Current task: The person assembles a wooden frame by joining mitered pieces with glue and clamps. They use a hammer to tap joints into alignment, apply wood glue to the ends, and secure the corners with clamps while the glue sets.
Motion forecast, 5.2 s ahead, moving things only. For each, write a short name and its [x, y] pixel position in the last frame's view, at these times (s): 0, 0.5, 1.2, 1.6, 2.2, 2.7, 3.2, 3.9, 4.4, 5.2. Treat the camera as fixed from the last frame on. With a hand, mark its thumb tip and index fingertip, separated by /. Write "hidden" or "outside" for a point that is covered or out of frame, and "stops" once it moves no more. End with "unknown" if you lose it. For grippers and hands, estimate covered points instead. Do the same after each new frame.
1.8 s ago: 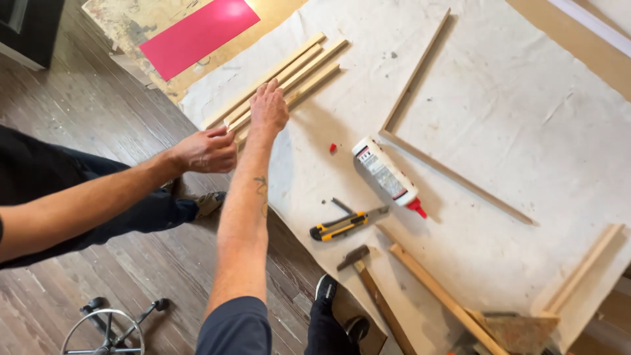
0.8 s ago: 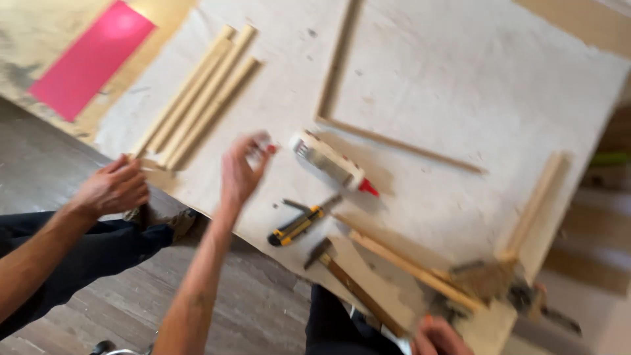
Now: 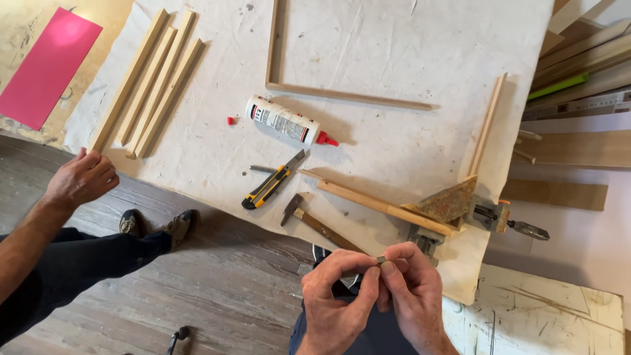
wooden-handled hammer: [320, 228] [320, 228] [320, 228] [320, 228] [320, 228] [330, 229] [515, 242] [483, 197] [479, 196] [476, 200]
small metal nail: [381, 259] [360, 290] [354, 295] [334, 321] [333, 317] hidden hidden hidden hidden hidden
left hand: [373, 266]/[374, 265] [350, 289]/[351, 296] [321, 295]/[307, 322] [332, 339]/[333, 321] [332, 320]/[330, 318] [324, 299]/[325, 298] [457, 255]/[462, 252] [462, 222]/[459, 224] stops
right hand: [386, 264]/[384, 262] [366, 296]/[366, 287] [361, 299]/[357, 297] [345, 321]/[344, 321] [337, 321]/[336, 317] [337, 243]/[342, 230] [483, 262]/[494, 256] [464, 222]/[475, 219] stops

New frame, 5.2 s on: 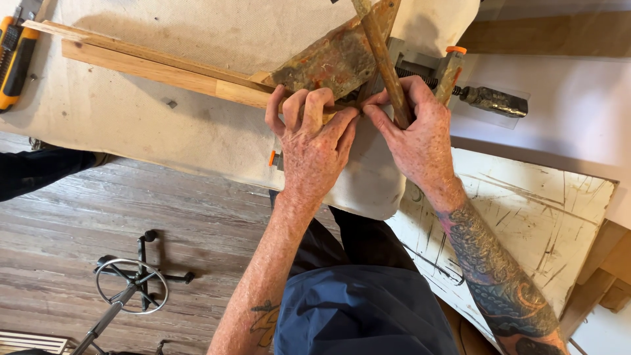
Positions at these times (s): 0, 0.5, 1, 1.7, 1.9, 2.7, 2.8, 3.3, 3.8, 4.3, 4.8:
wooden-handled hammer: [382, 59] [383, 58] [385, 58] [384, 61] [386, 65] [447, 221] [441, 225] [434, 223] [436, 183] [405, 170] [413, 166]
left hand: [354, 111]/[348, 114] [352, 110]/[347, 116] [352, 110]/[347, 116] [351, 110]/[348, 115] [352, 109]/[353, 114] [344, 119]/[351, 119] [343, 120]/[352, 118] [337, 112]/[349, 125] [343, 109]/[349, 126] [351, 114]/[350, 120] [348, 111]/[348, 127]
right hand: [367, 102]/[382, 99] [364, 103]/[382, 101] [365, 102]/[383, 103] [365, 103]/[382, 104] [365, 104]/[380, 104] [438, 247]/[435, 237] [432, 253]/[430, 239] [435, 257]/[434, 232] [437, 240]/[457, 195] [415, 225]/[425, 182] [423, 224]/[435, 188]

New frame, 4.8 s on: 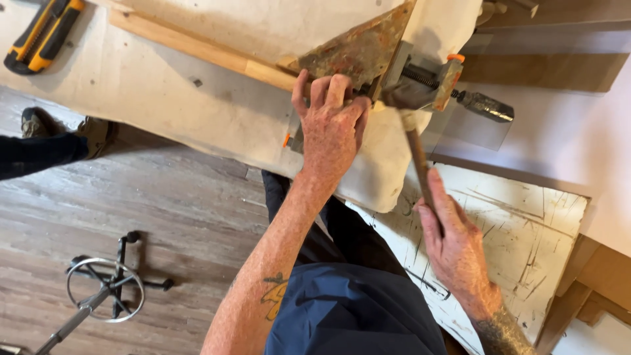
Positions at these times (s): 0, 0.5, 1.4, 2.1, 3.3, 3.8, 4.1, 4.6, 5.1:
wooden-handled hammer: [418, 156] [455, 176] [430, 175] [459, 178] [430, 176] [442, 164] [413, 164] [501, 191] [465, 194]
left hand: [364, 101]/[362, 115] [357, 113]/[362, 108] [369, 129]/[370, 50] [364, 126]/[370, 48] [367, 127]/[371, 48] [367, 125]/[372, 49] [362, 120]/[369, 47] [365, 122]/[373, 46] [373, 123]/[372, 47]
right hand: [423, 213]/[437, 177] [448, 238]/[462, 202] [435, 231]/[432, 220] [441, 238]/[441, 228] [428, 226]/[425, 211] [439, 222]/[440, 205] [424, 220]/[423, 212] [472, 240]/[467, 223] [446, 230]/[453, 217]

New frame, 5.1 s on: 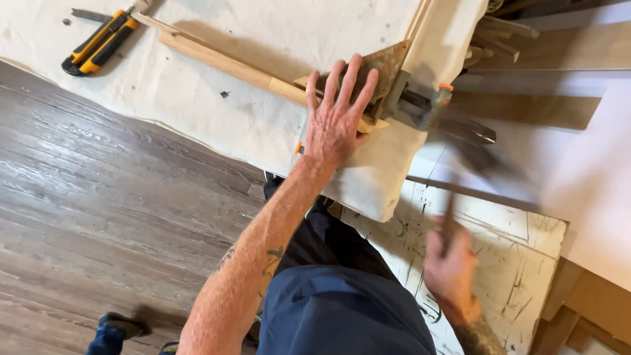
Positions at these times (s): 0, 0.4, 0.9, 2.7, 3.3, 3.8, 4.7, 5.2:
wooden-handled hammer: [452, 202] [406, 169] [505, 124] outside stops
black clamp screw handle: hidden hidden hidden [315, 172] [313, 211] [316, 206] [316, 203] [307, 208]
worn dark clamp screw handle: [475, 131] [475, 131] [475, 131] [475, 131] [467, 139] [466, 137] [463, 139] [488, 137]
left hand: [372, 137]/[373, 71] [365, 139]/[374, 71] [373, 153]/[381, 109] [351, 188]/[356, 172] [331, 204]/[317, 219] [335, 207]/[317, 227] [329, 208]/[320, 220] [329, 210]/[301, 204]
right hand: [434, 235]/[442, 224] [417, 223]/[419, 216] [502, 197]/[488, 181] unknown

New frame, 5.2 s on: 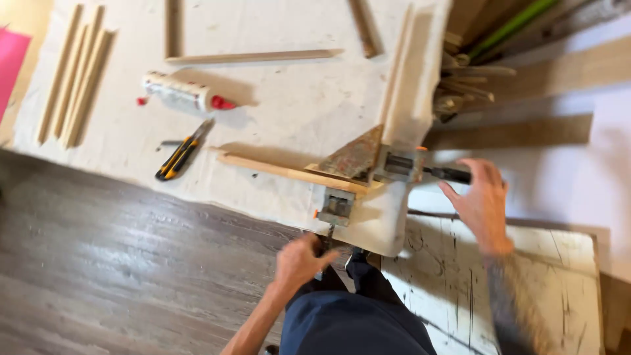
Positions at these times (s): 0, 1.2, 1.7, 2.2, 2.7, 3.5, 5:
black clamp screw handle: [323, 254] [326, 256] [321, 268] [319, 268] [324, 262] stops
left hand: [339, 253]/[319, 252] [360, 175]/[378, 151] [358, 176]/[376, 152] [358, 177]/[376, 152] [358, 176]/[378, 150] [361, 173]/[380, 149] [361, 175]/[370, 137]
right hand: [441, 194]/[454, 177] [320, 249]/[323, 265] [314, 266]/[318, 267] [326, 269]/[314, 264] [384, 242]/[382, 241] [458, 174]/[457, 172] [461, 163]/[451, 184]

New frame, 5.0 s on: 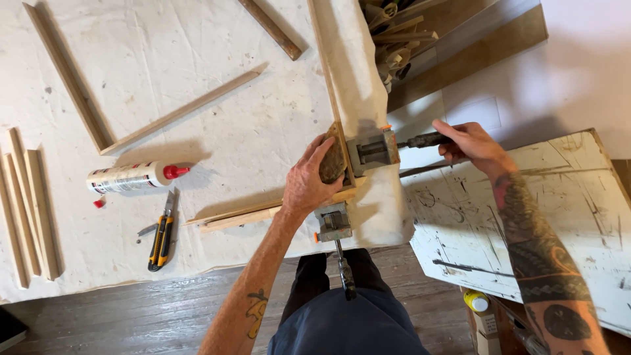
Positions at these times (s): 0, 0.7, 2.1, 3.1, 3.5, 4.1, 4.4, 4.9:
paint-stained triangular block: [332, 158] [299, 131] hidden [280, 138] stops
L-shaped wooden frame half: [352, 183] [352, 183] hidden [350, 179] [349, 179] [321, 127] [57, 44] outside
left hand: [342, 178]/[333, 138] [312, 158]/[297, 115] unknown
right hand: [434, 121]/[434, 143] [445, 142]/[456, 125] [316, 352]/[316, 348] [392, 254]/[398, 248] [345, 173]/[357, 175] [316, 119]/[324, 132] [145, 146]/outside outside

